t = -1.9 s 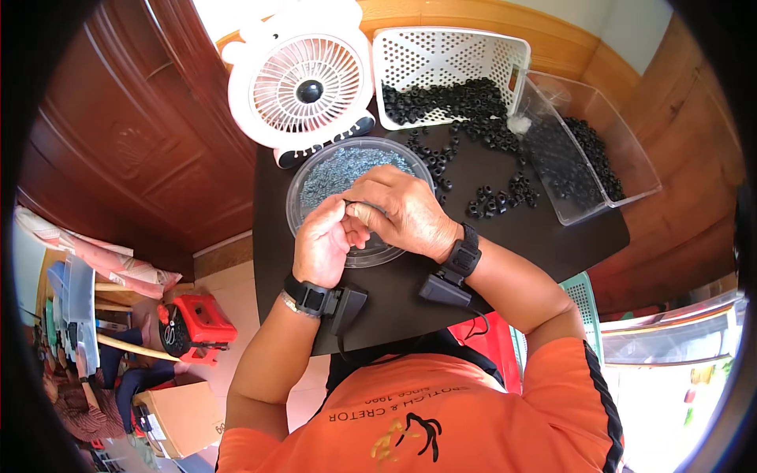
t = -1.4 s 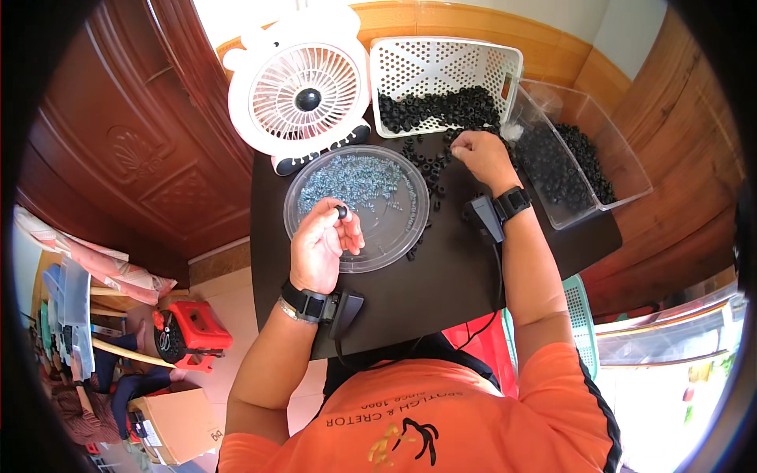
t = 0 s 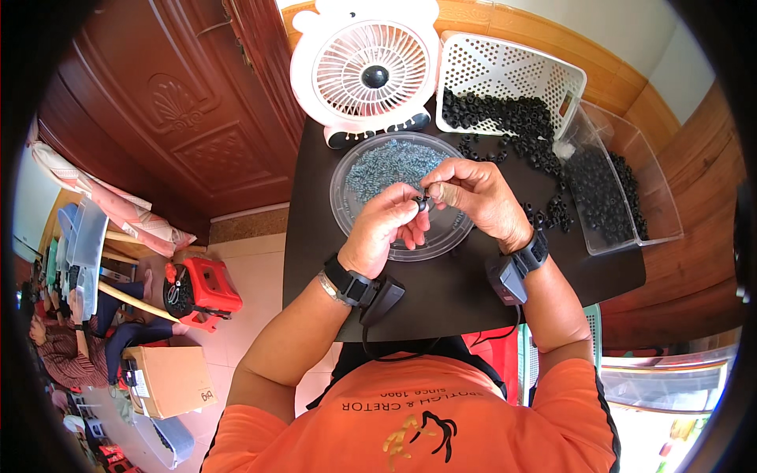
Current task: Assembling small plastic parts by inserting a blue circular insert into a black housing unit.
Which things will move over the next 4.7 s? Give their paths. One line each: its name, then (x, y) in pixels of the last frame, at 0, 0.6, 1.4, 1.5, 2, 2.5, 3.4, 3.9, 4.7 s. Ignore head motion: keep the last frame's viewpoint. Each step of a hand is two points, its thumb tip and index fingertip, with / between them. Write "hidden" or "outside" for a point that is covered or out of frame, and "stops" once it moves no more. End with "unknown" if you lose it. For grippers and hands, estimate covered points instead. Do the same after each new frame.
black plastic housing: (420, 203) hidden hidden hidden (406, 193) (410, 206) (412, 204) (411, 202) hidden
small black plastic cap: (427, 195) (422, 189) (419, 185) (418, 186) (409, 186) (411, 190) (414, 197) (420, 201) hidden
right hand: (432, 190)/(424, 186) (429, 188)/(425, 185) (427, 184)/(423, 180) (426, 185)/(423, 180) (414, 201)/(415, 186) (409, 217)/(410, 191) (409, 217)/(413, 189) (413, 210)/(416, 185) (499, 154)/(496, 145)

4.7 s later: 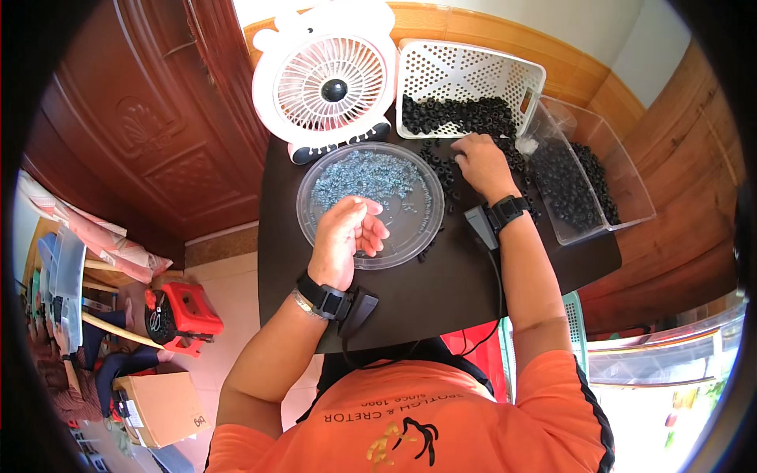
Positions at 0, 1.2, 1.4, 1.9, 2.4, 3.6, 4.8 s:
black plastic housing: hidden (372, 208) (373, 208) (373, 209) (334, 188) (375, 208) (372, 205)
blue circular insert: hidden hidden hidden hidden (394, 186) (383, 198) (384, 193)
left hand: (358, 202)/(378, 212) (359, 204)/(377, 208) (360, 204)/(379, 205) (363, 205)/(377, 208) (327, 188)/(340, 193) (370, 207)/(378, 211) (365, 203)/(373, 207)
right hand: (461, 156)/(458, 147) (380, 220)/(375, 201) (380, 215)/(380, 199) (377, 223)/(377, 199) (406, 191)/(403, 182) (389, 195)/(382, 198) (390, 194)/(384, 188)

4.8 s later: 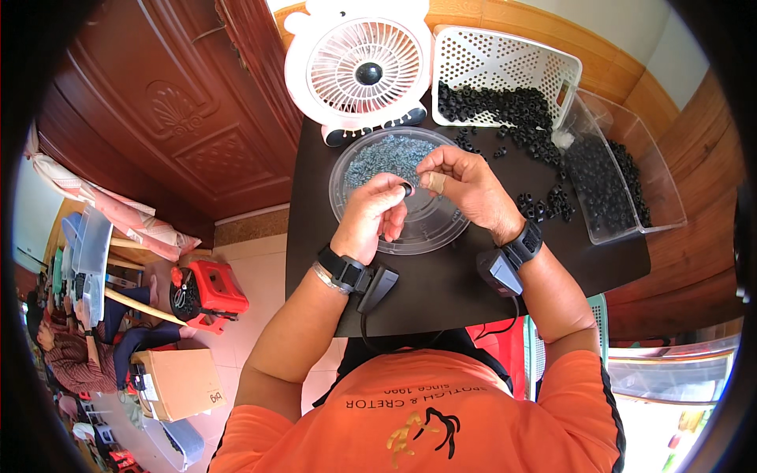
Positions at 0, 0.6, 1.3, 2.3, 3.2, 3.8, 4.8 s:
small black plastic cap: hidden hidden hidden (409, 184) (428, 177) (417, 189) (404, 183)
left hand: (399, 187)/(408, 192) (398, 191)/(410, 195) (397, 190)/(409, 196) (405, 192)/(424, 195) (405, 192)/(418, 197) (404, 192)/(415, 198) (390, 192)/(411, 189)
right hand: (425, 179)/(420, 173) (426, 175)/(428, 173) (494, 157)/(496, 153) (418, 183)/(409, 178) (436, 173)/(429, 170) (426, 183)/(418, 183) (401, 206)/(407, 179)

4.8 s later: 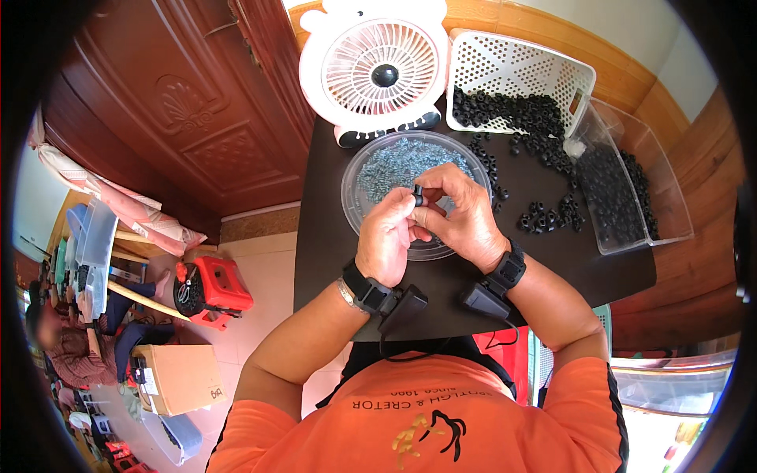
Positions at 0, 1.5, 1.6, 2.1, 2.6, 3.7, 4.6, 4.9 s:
left hand: (403, 197)/(424, 195) (410, 197)/(436, 211) (407, 198)/(433, 213) (410, 196)/(432, 199) (416, 199)/(431, 201) (420, 207)/(423, 224) (418, 196)/(425, 199) (419, 202)/(433, 211)
right hand: (413, 212)/(421, 185) (422, 213)/(425, 183) (422, 214)/(424, 186) (416, 215)/(422, 188) (420, 214)/(426, 186) (414, 225)/(437, 214) (430, 207)/(435, 200) (430, 191)/(433, 206)

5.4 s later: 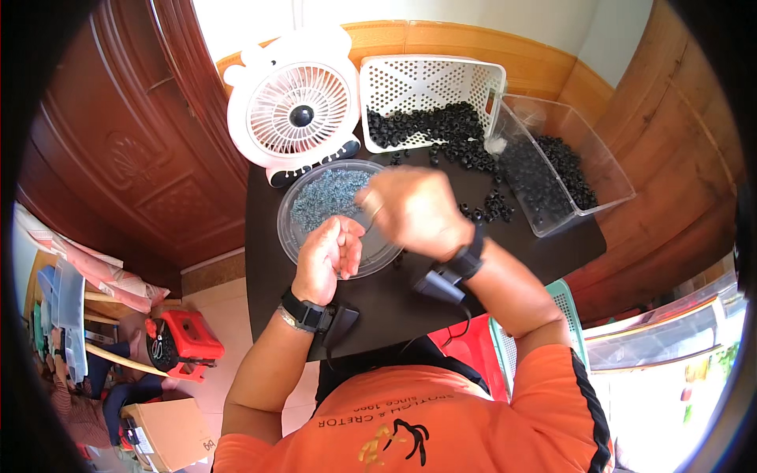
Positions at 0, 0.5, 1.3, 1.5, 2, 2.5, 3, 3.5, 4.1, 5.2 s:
handful of black plastic parts: hidden (464, 119) (464, 119) (454, 115) (448, 126) (432, 168) (418, 176) stops
black plastic housing: hidden hidden hidden hidden hidden hidden hidden hidden (460, 245) (378, 250)
left hand: (335, 220)/(357, 233) (341, 220)/(353, 232) (323, 239)/(335, 246) (322, 243)/(336, 249) (318, 242)/(334, 247) (321, 237)/(335, 244) (322, 236)/(335, 244) (309, 235)/(326, 240) (337, 222)/(362, 235) (374, 246)/(379, 244)
right hand: (370, 198)/(375, 197) (498, 186)/(507, 172) (454, 141)/(469, 124) (447, 124)/(459, 105) (442, 128)/(448, 121) (427, 173)/(432, 158) (451, 160)/(455, 147) (499, 229)/(502, 222) (463, 250)/(473, 242) (390, 259)/(371, 235)

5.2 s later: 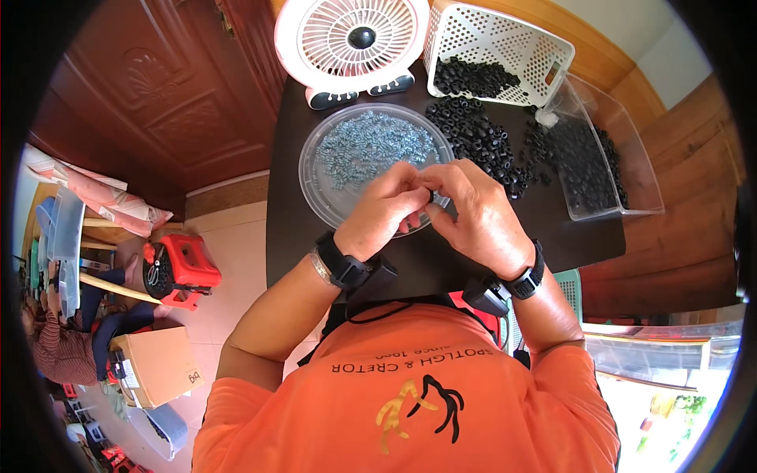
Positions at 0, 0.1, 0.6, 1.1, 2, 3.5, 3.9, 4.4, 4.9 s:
black plastic housing: (428, 195) (426, 194) (362, 139) (363, 142) (399, 169) (374, 151) (397, 165) (410, 180) (406, 174)
small black plastic cap: hidden hidden hidden hidden hidden (484, 151) (442, 134) (414, 163) (405, 156)
left hand: (422, 189)/(426, 189) (420, 190)/(427, 189) (352, 135)/(373, 145) (349, 138)/(367, 147) (389, 161)/(404, 169) (363, 149)/(380, 157) (386, 161)/(403, 168) (401, 171)/(412, 184) (395, 168)/(410, 177)
right hand: (441, 207)/(429, 177) (438, 205)/(424, 176) (433, 165)/(425, 151) (418, 168)/(414, 162) (410, 159)/(408, 155) (488, 156)/(491, 149) (448, 141)/(443, 132) (421, 166)/(411, 155) (414, 156)/(402, 146)

